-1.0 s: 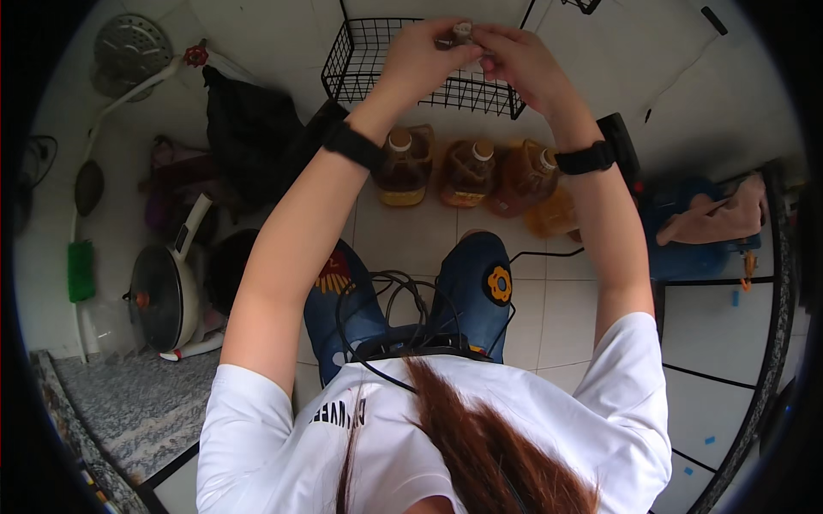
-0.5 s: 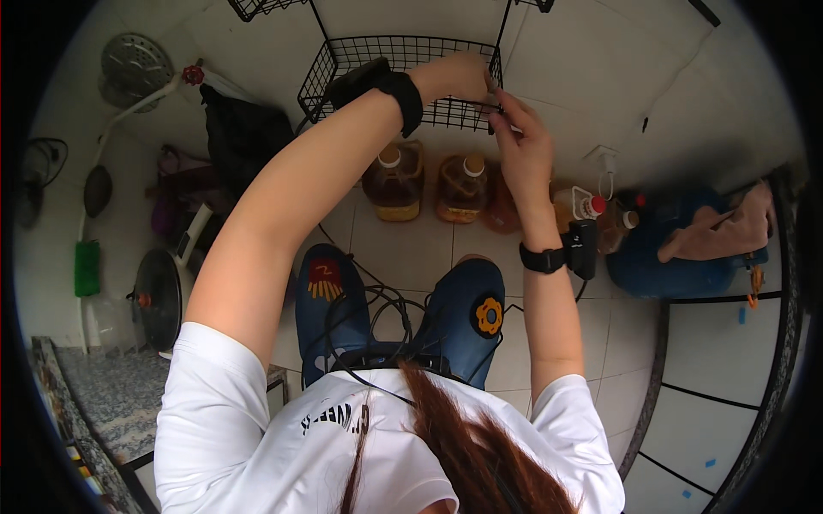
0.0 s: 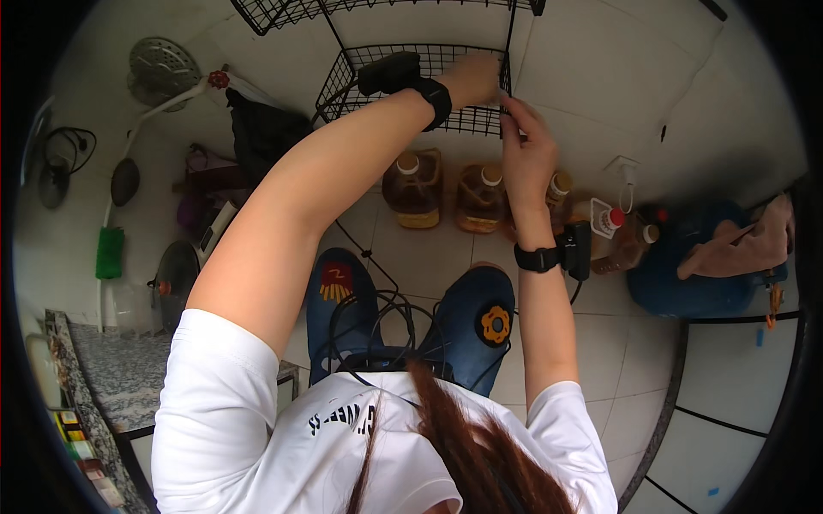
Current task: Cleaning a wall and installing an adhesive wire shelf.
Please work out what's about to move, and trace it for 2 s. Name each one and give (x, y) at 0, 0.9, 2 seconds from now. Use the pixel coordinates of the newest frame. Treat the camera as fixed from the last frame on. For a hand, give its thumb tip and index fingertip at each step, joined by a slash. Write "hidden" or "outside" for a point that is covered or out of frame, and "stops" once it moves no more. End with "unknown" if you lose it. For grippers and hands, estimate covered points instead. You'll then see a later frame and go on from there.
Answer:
small crumpled cleaning wipe: (462, 87) (394, 82) (393, 68)
left hand: (490, 93)/(479, 86) (393, 80)/(389, 77) (379, 77)/(382, 68)

